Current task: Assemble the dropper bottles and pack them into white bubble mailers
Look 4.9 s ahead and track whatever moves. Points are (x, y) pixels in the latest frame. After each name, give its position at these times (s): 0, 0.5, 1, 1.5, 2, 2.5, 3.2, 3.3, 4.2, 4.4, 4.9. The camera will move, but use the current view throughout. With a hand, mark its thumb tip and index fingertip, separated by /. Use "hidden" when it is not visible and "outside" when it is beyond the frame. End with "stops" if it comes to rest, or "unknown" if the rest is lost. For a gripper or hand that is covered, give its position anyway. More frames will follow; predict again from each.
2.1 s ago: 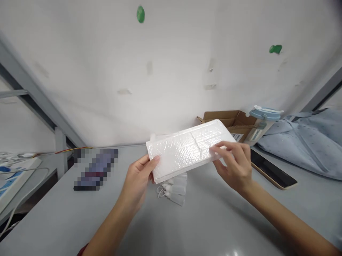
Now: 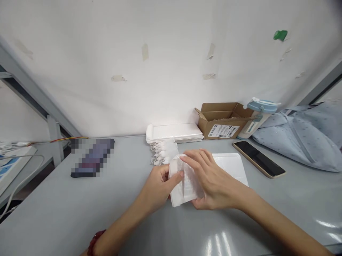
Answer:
white bubble mailer: (207, 176) (211, 157) (218, 153) (222, 156) (222, 159) (220, 160) (222, 159) (222, 160) (216, 159) (216, 159) (213, 162)
small translucent dropper bottle: hidden hidden (168, 145) (168, 146) (172, 148) (174, 149) hidden hidden hidden hidden hidden
small translucent dropper bottle: hidden hidden hidden hidden hidden hidden (168, 149) (169, 150) (178, 152) (182, 153) (185, 157)
left hand: (185, 170)/(180, 182) (168, 156)/(166, 168) (158, 150)/(159, 146) (157, 146)/(158, 146) (160, 149)/(160, 151) (162, 153)/(165, 150) (158, 151)/(160, 139) (159, 152)/(161, 140) (163, 154)/(167, 150) (166, 157)/(171, 154) (178, 169)/(181, 156)
right hand: (194, 194)/(180, 159) (202, 169)/(194, 147) (206, 159)/(198, 142) (208, 158)/(198, 144) (205, 162)/(196, 148) (204, 163)/(194, 149) (205, 161)/(196, 147) (205, 161)/(196, 147) (203, 163)/(194, 147) (203, 163)/(193, 147) (201, 165)/(191, 150)

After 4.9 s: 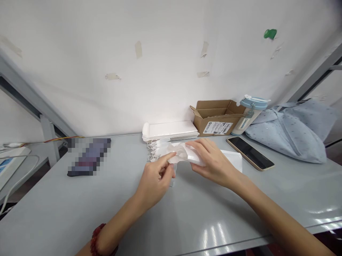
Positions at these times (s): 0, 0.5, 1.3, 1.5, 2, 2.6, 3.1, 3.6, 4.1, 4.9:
white bubble mailer: (206, 157) (209, 153) (211, 154) (211, 155) (210, 155) (210, 156) (206, 158) (204, 156) (209, 146) (211, 155)
small translucent dropper bottle: hidden (166, 152) (166, 152) (166, 152) (166, 152) (164, 149) (173, 152) (175, 154) (164, 148) (176, 164)
left hand: (173, 165)/(176, 153) (157, 153)/(158, 144) (156, 154)/(158, 147) (161, 155)/(161, 148) (160, 155)/(160, 149) (163, 153)/(163, 146) (162, 152)/(164, 151) (163, 154)/(167, 154) (150, 147)/(152, 149) (157, 157)/(161, 157)
right hand: (195, 161)/(186, 146) (197, 156)/(188, 143) (198, 154)/(190, 142) (197, 155)/(189, 143) (196, 155)/(188, 144) (194, 156)/(187, 144) (191, 160)/(183, 147) (194, 163)/(186, 143) (209, 153)/(215, 135) (209, 165)/(213, 146)

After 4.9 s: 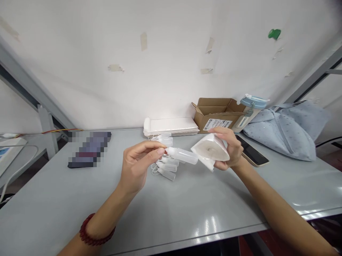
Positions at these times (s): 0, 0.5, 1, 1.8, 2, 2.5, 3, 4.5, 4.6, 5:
white bubble mailer: (213, 149) (200, 152) (202, 157) (192, 159) (192, 160) (188, 151) (202, 151) (210, 144) stops
left hand: (162, 149)/(167, 149) (175, 158)/(183, 157) (182, 165)/(184, 168) (169, 161)/(156, 162) (168, 163)/(155, 163) (165, 143)/(160, 138) (178, 159)/(185, 152) (177, 136)/(175, 134) (175, 135)/(174, 132) (164, 125)/(167, 124)
right hand: (210, 159)/(216, 140) (198, 160)/(195, 147) (192, 169)/(185, 158) (184, 165)/(173, 155) (185, 167)/(171, 157) (192, 154)/(182, 152) (196, 153)/(189, 156) (237, 148)/(248, 136) (237, 148)/(248, 135) (233, 143)/(244, 132)

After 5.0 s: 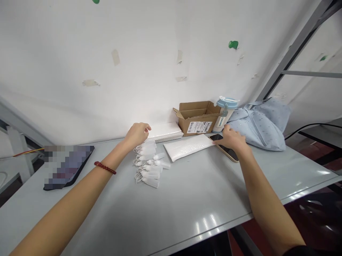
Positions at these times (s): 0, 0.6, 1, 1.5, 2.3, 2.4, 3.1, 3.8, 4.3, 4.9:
white bubble mailer: (189, 147) (190, 146) (191, 146) (197, 143) stops
white bubble mailer: (158, 130) (159, 130) (154, 131) (158, 140) (165, 144) (171, 150) (180, 160) (192, 147) (189, 151) (191, 151)
left hand: (147, 133)/(151, 131) (155, 135)/(155, 137) (152, 132)/(152, 136) (163, 154)/(166, 158) (139, 151)/(131, 136) (146, 154)/(136, 136) (156, 159)/(155, 165) (141, 155)/(142, 156) (152, 159)/(151, 165) (130, 150)/(133, 153)
right hand: (214, 143)/(223, 131) (189, 156)/(186, 145) (182, 155)/(183, 145) (179, 148)/(171, 143) (174, 157)/(167, 147) (170, 164)/(164, 149) (170, 170)/(162, 155) (183, 147)/(176, 139) (177, 154)/(172, 147) (178, 154)/(172, 146)

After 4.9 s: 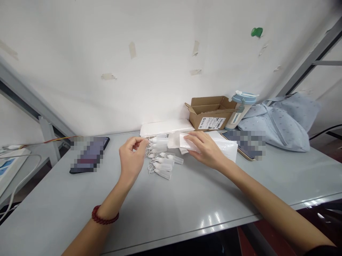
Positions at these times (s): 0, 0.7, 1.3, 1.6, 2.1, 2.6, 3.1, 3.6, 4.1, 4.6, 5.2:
white bubble mailer: (203, 146) (199, 146) (202, 144) (202, 144) (202, 144) (202, 143) (203, 144) (199, 146) (196, 149) stops
small translucent dropper bottle: (160, 143) (172, 145) hidden hidden hidden hidden hidden hidden hidden hidden hidden
small translucent dropper bottle: (176, 159) (176, 159) (176, 159) (176, 159) (180, 161) (180, 161) (169, 150) (166, 143) (171, 146) (170, 143) (172, 144)
left hand: (145, 142)/(148, 144) (162, 145)/(165, 145) (161, 155)/(166, 153) (162, 155)/(167, 155) (168, 158)/(172, 157) (172, 161)/(174, 164) (158, 145)/(161, 145) (154, 141)/(156, 140) (162, 145)/(163, 145) (157, 144)/(159, 142) (163, 147)/(169, 147)
right hand: (190, 148)/(184, 140) (189, 150)/(185, 136) (192, 145)/(188, 133) (192, 145)/(188, 132) (192, 145)/(188, 133) (192, 145)/(189, 133) (192, 146)/(188, 133) (189, 150)/(184, 138) (188, 154)/(180, 143) stops

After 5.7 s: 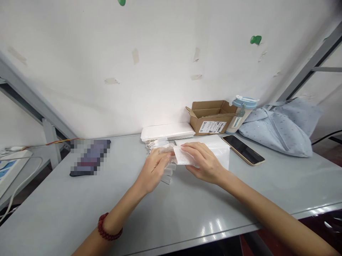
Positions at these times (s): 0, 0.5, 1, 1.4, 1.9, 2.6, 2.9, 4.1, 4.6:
white bubble mailer: (195, 156) (195, 156) (204, 147) (201, 146) (200, 149) (193, 153) (186, 152) (189, 162) (180, 161)
small translucent dropper bottle: hidden hidden (160, 146) (160, 147) (165, 146) (178, 155) (177, 154) hidden hidden
left hand: (168, 154)/(179, 154) (171, 155)/(175, 169) (149, 151)/(151, 148) (152, 149)/(152, 153) (151, 144)/(152, 148) (168, 153)/(170, 153) (168, 156)/(170, 156) (177, 169)/(170, 173) (171, 157)/(172, 156)
right hand: (189, 160)/(180, 150) (190, 160)/(181, 151) (194, 149)/(189, 138) (193, 151)/(192, 139) (191, 154)/(188, 142) (187, 162)/(183, 148) (188, 152)/(188, 136) (189, 158)/(184, 149) (187, 160)/(178, 153)

